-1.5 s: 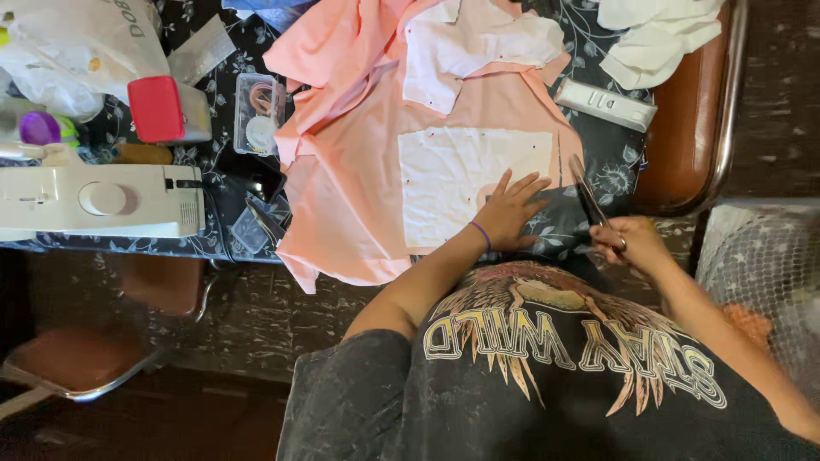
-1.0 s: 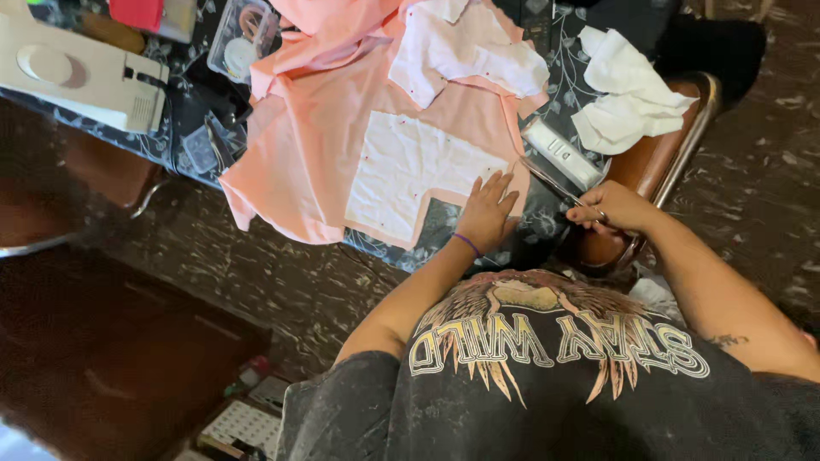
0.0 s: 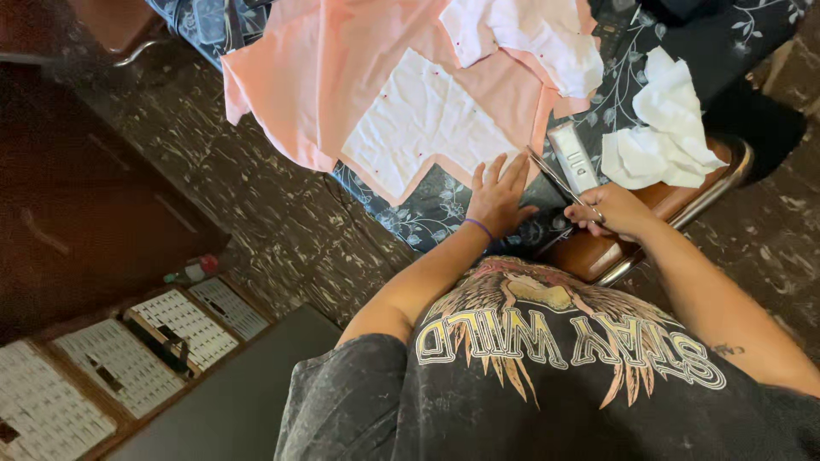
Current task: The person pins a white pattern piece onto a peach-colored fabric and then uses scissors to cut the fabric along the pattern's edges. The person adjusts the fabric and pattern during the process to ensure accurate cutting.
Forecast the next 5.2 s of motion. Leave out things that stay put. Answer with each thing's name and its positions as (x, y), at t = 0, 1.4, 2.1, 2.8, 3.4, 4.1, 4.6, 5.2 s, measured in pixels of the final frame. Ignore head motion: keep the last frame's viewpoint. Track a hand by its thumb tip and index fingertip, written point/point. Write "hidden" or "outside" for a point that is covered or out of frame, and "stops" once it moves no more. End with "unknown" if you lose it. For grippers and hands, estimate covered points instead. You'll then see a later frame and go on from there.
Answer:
metal scissors: (568, 191) (561, 179) (559, 175) (560, 176) (562, 173) (547, 160) stops
right hand: (561, 211)/(576, 224) (559, 201)/(572, 210) (561, 199)/(572, 207) (559, 201)/(575, 206) (559, 194)/(571, 205) (545, 180)/(556, 189) (545, 179)/(557, 190) (553, 190)/(569, 191)

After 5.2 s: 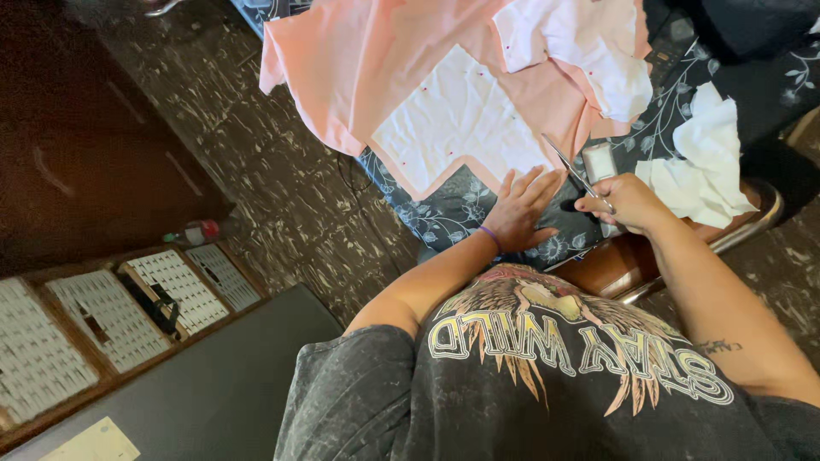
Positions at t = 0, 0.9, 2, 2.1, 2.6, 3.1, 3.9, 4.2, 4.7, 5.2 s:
metal scissors: (579, 177) (565, 162) (564, 160) (564, 160) (556, 146) (556, 146) (546, 131) (546, 130) (546, 131) (540, 120)
right hand: (577, 208)/(592, 211) (555, 182)/(568, 192) (556, 185)/(571, 191) (554, 182)/(570, 188) (546, 167)/(564, 177) (551, 170)/(567, 174) (536, 153)/(556, 163) (536, 154)/(556, 163) (540, 155)/(556, 159) (529, 140)/(545, 149)

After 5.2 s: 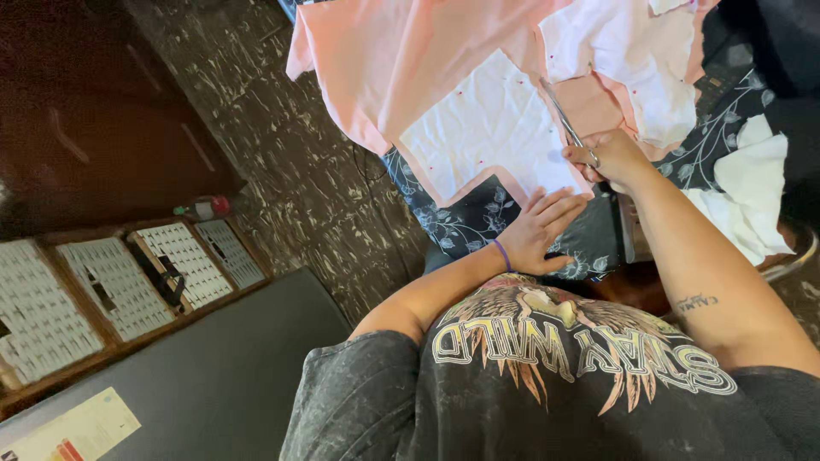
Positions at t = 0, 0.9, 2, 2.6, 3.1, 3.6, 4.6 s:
metal scissors: (573, 131) (572, 124) (565, 109) (555, 89) (559, 92) (549, 77) (548, 71)
right hand: (560, 150)/(574, 161) (559, 147)/(573, 151) (556, 139)/(571, 140) (546, 115)/(560, 122) (554, 121)/(569, 121) (538, 106)/(552, 106) (540, 103)/(560, 104)

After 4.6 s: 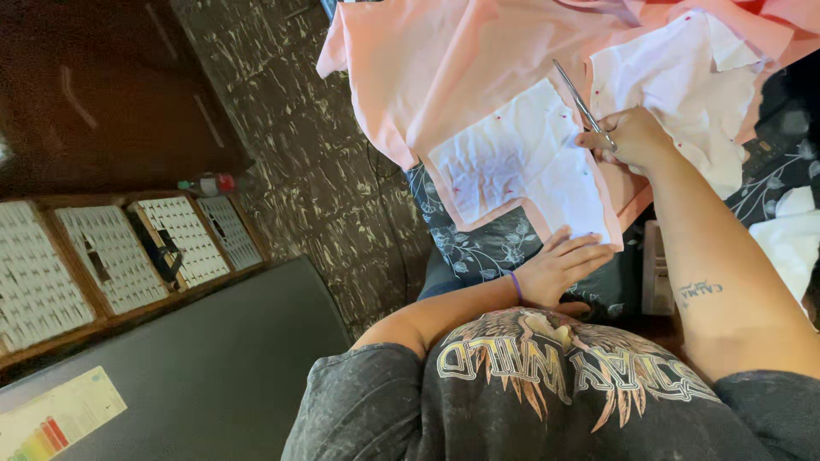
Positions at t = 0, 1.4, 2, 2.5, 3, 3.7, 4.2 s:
metal scissors: (588, 111) (535, 289) (439, 271) (486, 218) (466, 200) (390, 198) (391, 176)
peach fabric: (457, 65) (457, 65) (457, 65) (457, 65) (469, 44) (458, 45) (458, 42)
left hand: (595, 314)/(614, 256) (375, 209)/(383, 193) (342, 195)/(351, 181) (421, 183)/(434, 163) (413, 159)/(413, 156) (404, 150)/(419, 142) (402, 143)/(419, 142)
right hand: (575, 143)/(594, 145) (499, 296)/(507, 309) (412, 280)/(415, 293) (467, 234)/(489, 234) (455, 223)/(482, 215) (363, 198)/(371, 200) (366, 172)/(371, 177)

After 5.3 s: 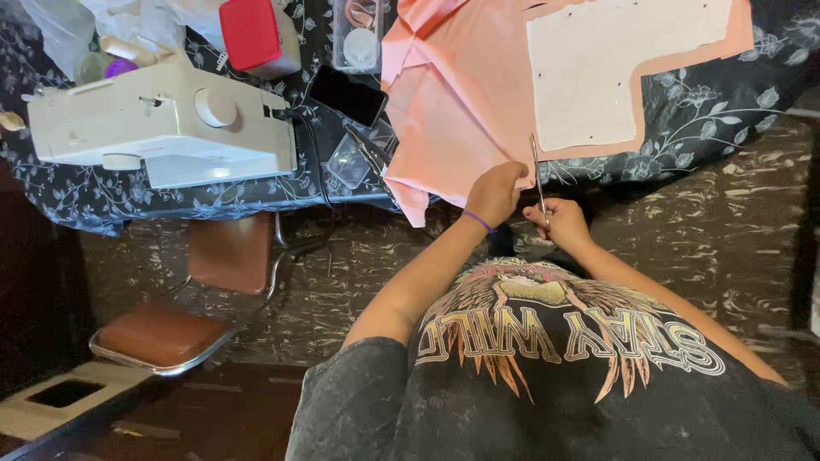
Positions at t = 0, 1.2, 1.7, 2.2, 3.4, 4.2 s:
metal scissors: (541, 190) (541, 165) (539, 163) (539, 154) (535, 130) (532, 119)
right hand: (523, 209)/(532, 220) (525, 185)/(533, 201) (523, 184)/(534, 199) (526, 168)/(533, 187) (519, 143)/(531, 167) (511, 137)/(524, 158)

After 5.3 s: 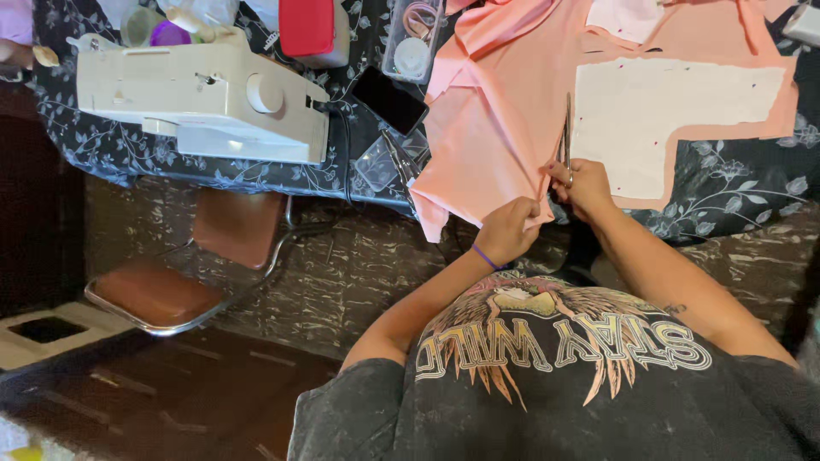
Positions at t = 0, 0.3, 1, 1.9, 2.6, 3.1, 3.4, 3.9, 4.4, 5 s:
metal scissors: (568, 143) (569, 131) (569, 130) (567, 110) (569, 101) (570, 98) (568, 101) (586, 165) (663, 153) (639, 49)
peach fabric: (502, 120) (501, 121) (501, 119) (498, 117) (499, 117) (501, 113) (499, 115) (502, 93) (512, 74) (502, 72)
left hand: (538, 226)/(536, 214) (534, 228)/(533, 215) (534, 227)/(533, 215) (531, 226)/(529, 216) (530, 229)/(528, 216) (529, 230)/(528, 217) (530, 229)/(526, 216) (492, 186)/(474, 172) (470, 156)/(469, 126) (583, 126)/(573, 79)
right hand: (543, 156)/(553, 180) (545, 142)/(554, 169) (541, 146)/(554, 169) (543, 122)/(550, 143) (542, 114)/(550, 135) (540, 113)/(549, 135) (541, 121)/(552, 138) (566, 192)/(577, 200) (658, 192)/(662, 178) (659, 75)/(660, 61)

